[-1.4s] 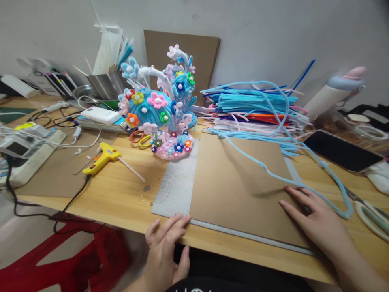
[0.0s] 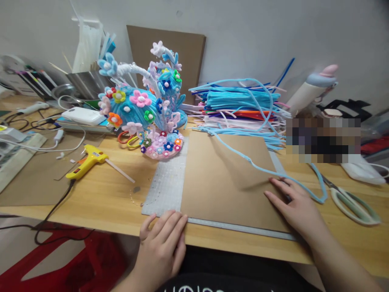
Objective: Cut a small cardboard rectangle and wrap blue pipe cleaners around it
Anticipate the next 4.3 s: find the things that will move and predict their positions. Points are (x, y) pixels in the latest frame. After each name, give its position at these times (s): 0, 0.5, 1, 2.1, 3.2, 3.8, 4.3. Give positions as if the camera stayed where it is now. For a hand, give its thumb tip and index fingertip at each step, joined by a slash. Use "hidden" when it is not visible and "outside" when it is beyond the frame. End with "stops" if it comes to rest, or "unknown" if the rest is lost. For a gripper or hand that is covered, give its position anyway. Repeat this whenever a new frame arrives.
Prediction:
left hand: (185, 232)/(191, 218) (186, 234)/(193, 217) (187, 234)/(196, 218) (195, 243)/(190, 218) (177, 226)/(180, 218) (189, 226)/(196, 211) (188, 228)/(197, 212)
right hand: (269, 192)/(269, 181) (268, 191)/(269, 180) (269, 192)/(270, 181) (200, 210)/(183, 197) (199, 209)/(183, 197) (216, 208)/(200, 198) (241, 216)/(221, 208)

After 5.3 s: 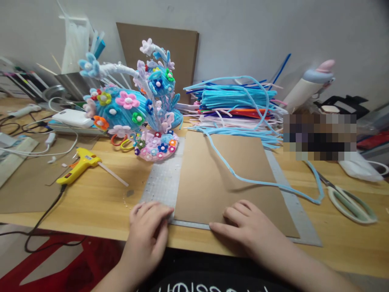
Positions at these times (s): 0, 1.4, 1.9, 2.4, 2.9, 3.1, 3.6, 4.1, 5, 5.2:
left hand: (163, 221)/(175, 214) (169, 237)/(176, 225) (166, 239)/(174, 224) (172, 248)/(172, 223) (171, 242)/(174, 224) (171, 241)/(177, 223) (171, 246)/(180, 225) (171, 247)/(184, 226) (186, 254)/(196, 230) (185, 251)/(195, 229)
right hand: (224, 231)/(210, 226) (198, 218)/(176, 214) (198, 218)/(176, 214) (198, 218)/(176, 215) (198, 217)/(177, 215) (197, 217)/(177, 214) (201, 211)/(182, 216) (200, 213)/(182, 216) (198, 215)/(183, 217) (200, 213)/(182, 217)

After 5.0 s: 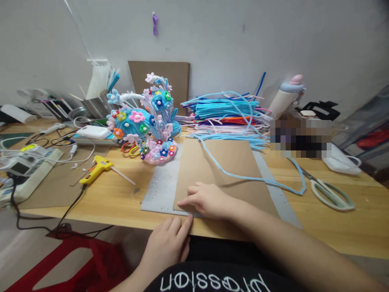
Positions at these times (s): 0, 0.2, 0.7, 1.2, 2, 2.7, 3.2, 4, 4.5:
left hand: (183, 236)/(191, 217) (182, 234)/(191, 216) (184, 234)/(192, 216) (182, 224)/(191, 215) (187, 222)/(195, 215) (187, 222)/(194, 215) stops
right hand: (192, 204)/(180, 206) (194, 202)/(179, 206) (193, 199)/(179, 206) (193, 200)/(179, 205) (191, 200)/(179, 205) (192, 200)/(179, 205) (194, 198)/(180, 204) (194, 210)/(182, 206) (327, 171)/(325, 171)

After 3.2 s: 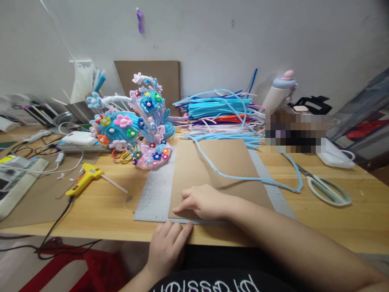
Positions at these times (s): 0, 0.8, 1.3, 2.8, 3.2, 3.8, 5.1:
right hand: (190, 205)/(175, 213) (190, 219)/(177, 215) (324, 168)/(321, 168) (205, 224)/(195, 227) (203, 223)/(195, 227) (201, 222)/(191, 227) (196, 224)/(196, 235)

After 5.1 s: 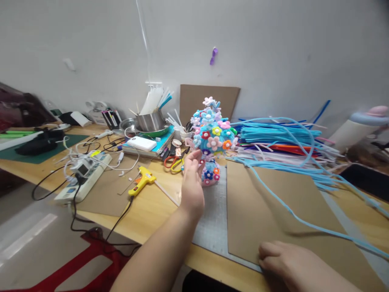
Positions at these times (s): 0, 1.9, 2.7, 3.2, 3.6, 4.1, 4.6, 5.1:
pipe cleaner flower ornament with pink base: (211, 146) (199, 146) stops
black pen: hidden hidden hidden (323, 266) (333, 240) outside (296, 262) (291, 259)
black pen cap: hidden hidden hidden (284, 256) (294, 233) (279, 244) (210, 209) (210, 209)
right hand: (270, 271)/(271, 286) (268, 274)/(273, 273) (286, 276)/(277, 275) (300, 269)/(274, 246) (314, 238)/(303, 237) (378, 229)/(374, 239) (286, 264)/(266, 254) (282, 264)/(265, 258)

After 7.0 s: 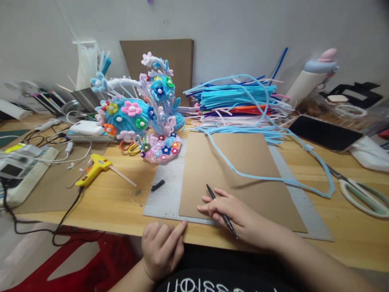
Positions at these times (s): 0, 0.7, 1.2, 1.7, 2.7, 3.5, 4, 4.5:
left hand: (177, 235)/(185, 221) (177, 236)/(182, 222) (176, 236)/(182, 220) (176, 239)/(182, 222) (176, 240)/(182, 224) (190, 241)/(194, 223) (199, 243)/(202, 225) (207, 243)/(209, 224)

